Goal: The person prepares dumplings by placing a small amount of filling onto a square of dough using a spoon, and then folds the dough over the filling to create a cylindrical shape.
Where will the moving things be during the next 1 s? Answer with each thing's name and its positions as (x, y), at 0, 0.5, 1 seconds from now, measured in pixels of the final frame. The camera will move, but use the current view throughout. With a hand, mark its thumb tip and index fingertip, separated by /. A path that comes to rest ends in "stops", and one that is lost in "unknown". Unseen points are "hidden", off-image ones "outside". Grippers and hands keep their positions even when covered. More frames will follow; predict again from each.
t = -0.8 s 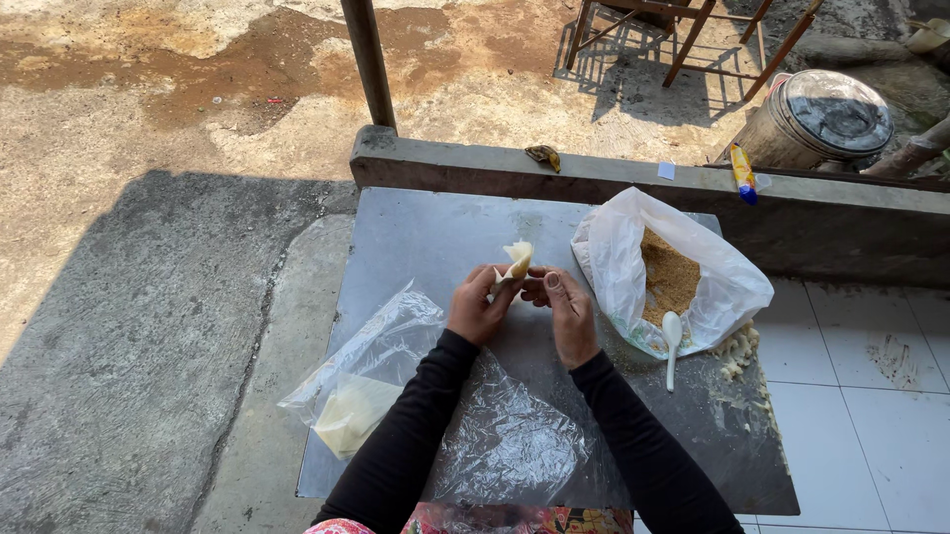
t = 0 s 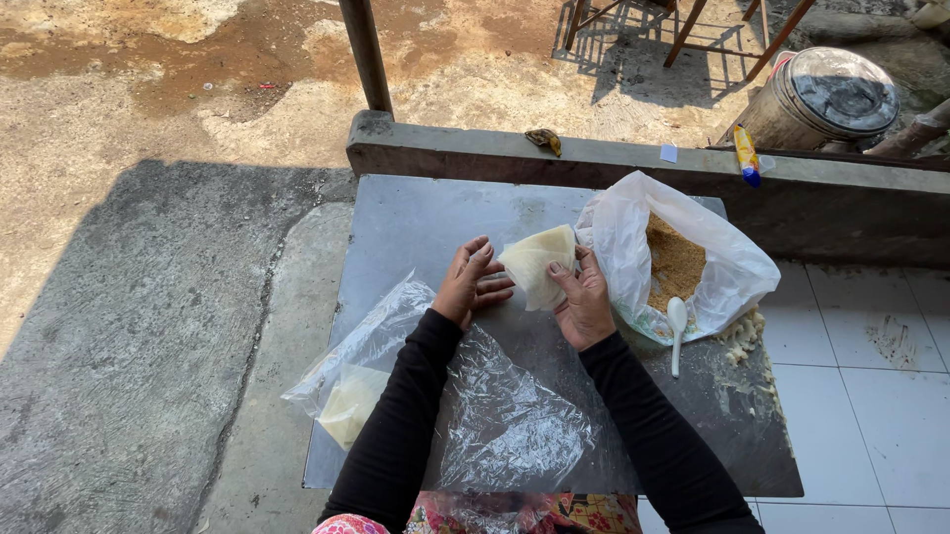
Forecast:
small stack of square dough wrappers: (539, 266) (524, 274) (513, 272)
left hand: (486, 248)/(484, 240) (501, 258)/(519, 262) (481, 248)/(505, 258)
right hand: (555, 264)/(561, 244) (536, 272)/(559, 240) (535, 271)/(543, 259)

